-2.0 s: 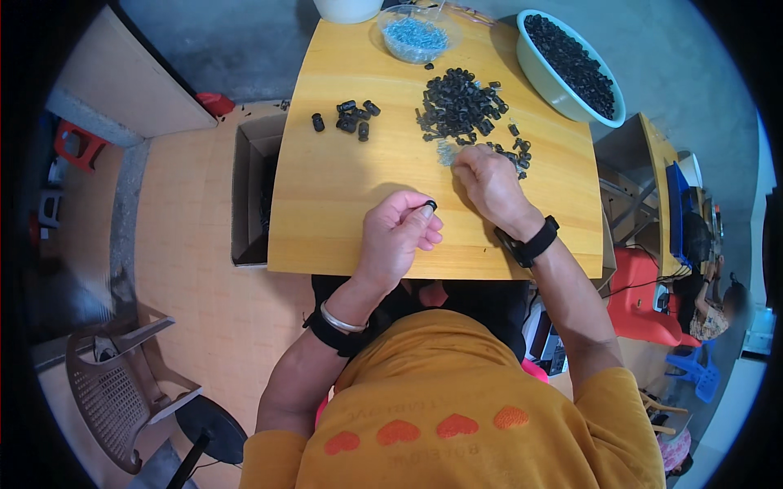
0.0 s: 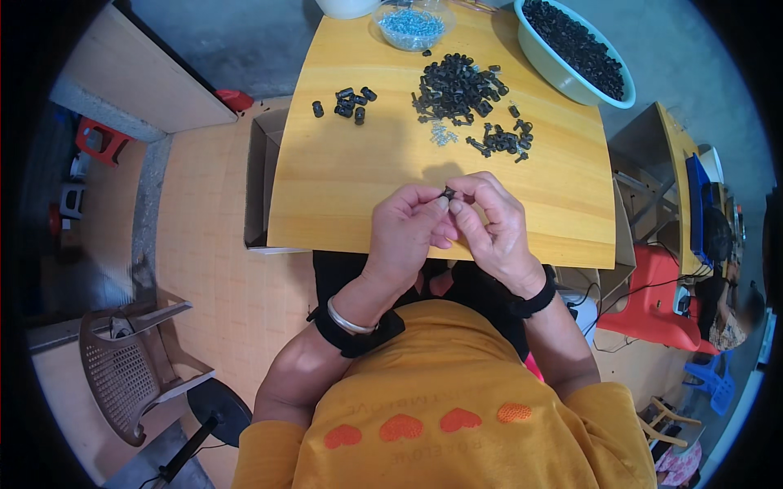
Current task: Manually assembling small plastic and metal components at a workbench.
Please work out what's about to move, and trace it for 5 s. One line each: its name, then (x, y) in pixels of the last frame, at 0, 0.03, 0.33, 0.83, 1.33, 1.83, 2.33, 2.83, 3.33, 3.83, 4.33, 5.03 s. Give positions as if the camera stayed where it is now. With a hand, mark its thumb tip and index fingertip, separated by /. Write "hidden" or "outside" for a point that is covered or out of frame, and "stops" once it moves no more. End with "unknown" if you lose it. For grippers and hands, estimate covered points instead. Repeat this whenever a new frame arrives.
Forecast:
black plastic barrel: (447, 194) (446, 194) (445, 195) (441, 197) (440, 197) (448, 199) (446, 202) (446, 198) (442, 202) (439, 206) stops
right hand: (459, 202)/(458, 191) (458, 205)/(456, 191) (448, 213)/(452, 187) (444, 212)/(447, 187) (439, 215)/(441, 192) (456, 204)/(453, 198) (456, 203)/(453, 201) (460, 194)/(455, 193) (453, 199)/(448, 196) (450, 204)/(445, 198) (441, 227)/(445, 197) (439, 223)/(439, 203)

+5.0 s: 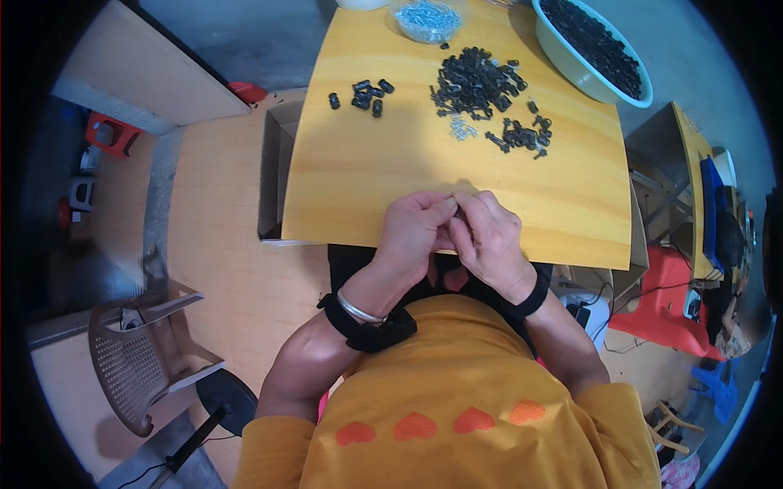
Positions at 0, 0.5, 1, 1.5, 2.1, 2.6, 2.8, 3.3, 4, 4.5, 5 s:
black plastic barrel: (455, 204) (442, 180) (360, 108) stops
black plastic barrel: hidden hidden hidden hidden hidden hidden hidden hidden hidden (499, 141) (487, 190)
small pin with metal spring: hidden hidden hidden hidden hidden hidden hidden (548, 115) (540, 120) (521, 143) (505, 200)
left hand: (452, 201)/(460, 205) (437, 177)/(444, 172) (351, 101)/(355, 101) (402, 132)/(404, 126) (418, 138)/(422, 136) (423, 145)/(428, 145) (429, 138)/(432, 137) (475, 89)/(476, 86) (493, 109)/(491, 109) (490, 133)/(501, 141) (483, 190)/(490, 186)
right hand: (458, 219)/(459, 198) (445, 205)/(449, 173) (551, 166)/(550, 162) (539, 97)/(538, 98) (542, 105)/(538, 106) (496, 114)/(494, 113) (501, 119)/(500, 119) (553, 114)/(550, 115) (550, 121)/(547, 122) (535, 146)/(531, 137) (516, 199)/(517, 190)

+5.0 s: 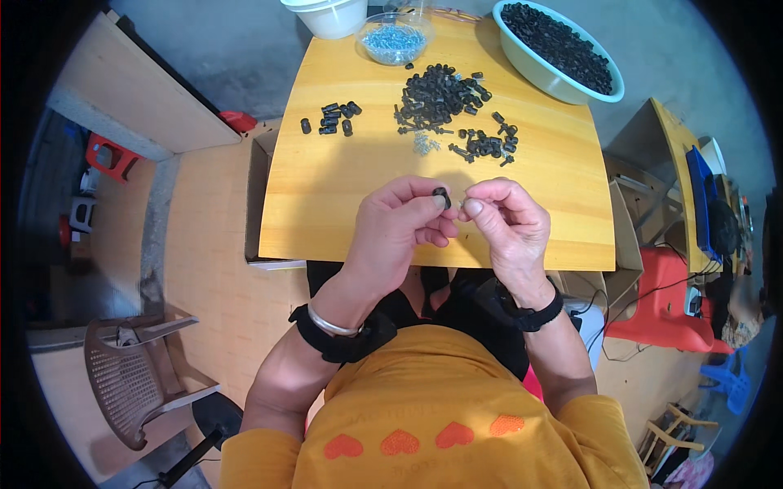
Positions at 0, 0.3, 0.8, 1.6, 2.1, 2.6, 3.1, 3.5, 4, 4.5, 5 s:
black plastic barrel: (442, 197) (443, 213) (440, 228) (435, 218) (431, 216) (435, 203) (422, 198) (436, 204) stops
small black plastic cap: hidden hidden hidden hidden hidden hidden hidden (446, 180) (444, 194) (438, 197) (439, 201)
small pin with metal spring: (461, 205) (466, 210) (447, 227) hidden hidden hidden hidden hidden hidden hidden hidden
left hand: (438, 197)/(445, 193) (445, 226)/(447, 210) (440, 239)/(442, 229) (431, 228)/(435, 214) (433, 221)/(437, 210) (431, 211)/(439, 203) (420, 207)/(427, 198) (432, 211)/(441, 201) (435, 216)/(443, 203) stops
right hand: (473, 203)/(473, 194) (478, 212)/(476, 200) (455, 228)/(452, 222) (449, 227)/(438, 212) (448, 232)/(435, 209) (491, 141)/(486, 136) (473, 134)/(469, 134) (454, 184)/(451, 178) (453, 200)/(451, 194) (447, 203)/(446, 197) (449, 220)/(448, 200)

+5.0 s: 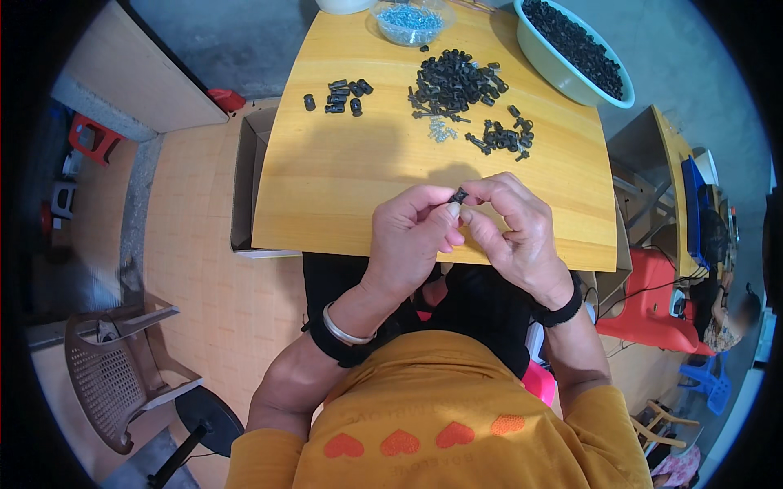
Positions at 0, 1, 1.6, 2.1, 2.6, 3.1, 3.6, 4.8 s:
black plastic barrel: (456, 198) (449, 200) (430, 183) (335, 117) stops
black plastic barrel: (513, 110) (513, 110) (513, 110) (513, 110) (510, 108) (458, 185) (456, 186) (433, 173)
left hand: (453, 207)/(460, 200) (448, 206)/(454, 200) (423, 188)/(429, 188) (325, 113)/(318, 109) (385, 139)/(382, 127) (443, 173)/(449, 173) (448, 191)/(454, 181) (428, 175)/(435, 172)
right hand: (473, 214)/(474, 193) (455, 222)/(460, 199) (449, 216)/(451, 185) (540, 116)/(537, 113) (514, 113)/(519, 110) (467, 194)/(467, 181) (468, 196)/(467, 184) (532, 127)/(531, 124)

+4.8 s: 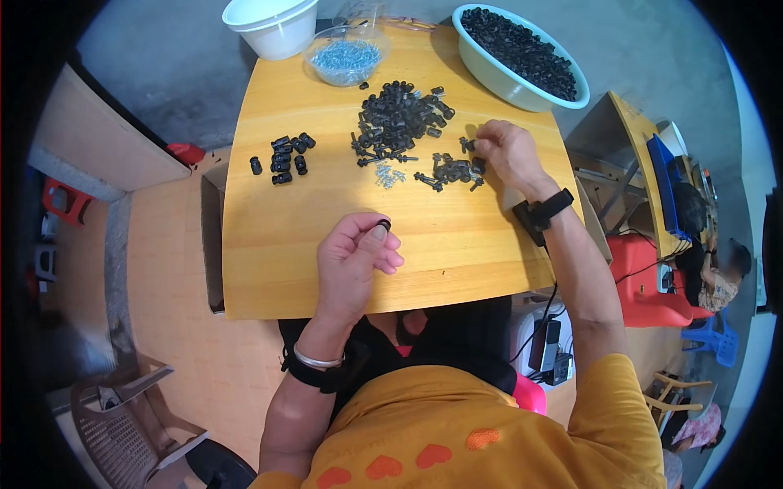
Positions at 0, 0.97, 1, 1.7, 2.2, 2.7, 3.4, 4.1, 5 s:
black plastic barrel: (384, 225) (382, 223) (382, 223) (384, 221) (384, 221) (383, 220) (404, 229) (394, 236) (389, 238)
small pin with metal spring: hidden hidden hidden hidden (403, 166) (408, 159) (406, 218) hidden hidden
left hand: (380, 227)/(387, 221) (380, 226)/(388, 220) (379, 226)/(387, 220) (382, 224)/(390, 217) (382, 222)/(390, 218) (381, 223)/(389, 218) (400, 231)/(410, 223) (390, 237)/(398, 234) (384, 238)/(392, 233)
right hand: (485, 148)/(484, 145) (445, 172)/(446, 172) (441, 184)/(443, 184) (412, 171)/(409, 169) (413, 170)/(415, 168) (417, 157)/(414, 157) (416, 215)/(411, 209) (435, 237)/(427, 228) (416, 204)/(415, 198)

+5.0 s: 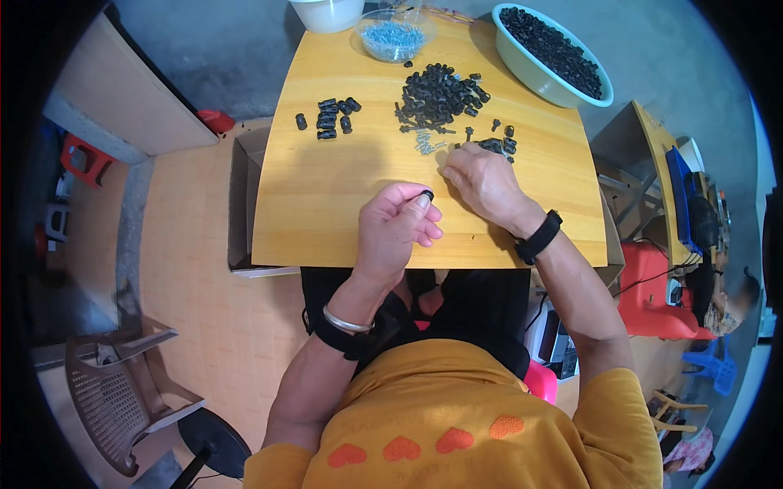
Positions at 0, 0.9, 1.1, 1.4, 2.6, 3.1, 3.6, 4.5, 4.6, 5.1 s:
black plastic barrel: (427, 196) (426, 196) (428, 194) (435, 194) (438, 203) (436, 202) (435, 203) (310, 140) (305, 134) (304, 135)
black plastic barrel: hidden hidden hidden hidden hidden hidden hidden (472, 111) (472, 111) (456, 133)
small black plastic cap: hidden (446, 174) (446, 171) (439, 183) (441, 194) (438, 195) (437, 196) hidden hidden hidden
left hand: (422, 196)/(429, 194) (422, 196)/(428, 194) (424, 196)/(430, 193) (432, 196)/(439, 194) (434, 201)/(443, 201) (430, 200)/(440, 202) (432, 203)/(440, 203) (305, 140)/(308, 140) (304, 137)/(301, 135) (378, 164)/(373, 153)
right hand: (452, 173)/(451, 167) (454, 174)/(453, 172) (452, 174)/(446, 174) (447, 183)/(439, 178) (450, 196)/(446, 190) (441, 220)/(443, 189) (438, 221)/(441, 192) (485, 198)/(485, 179) (500, 186)/(498, 170) (458, 123)/(451, 115)

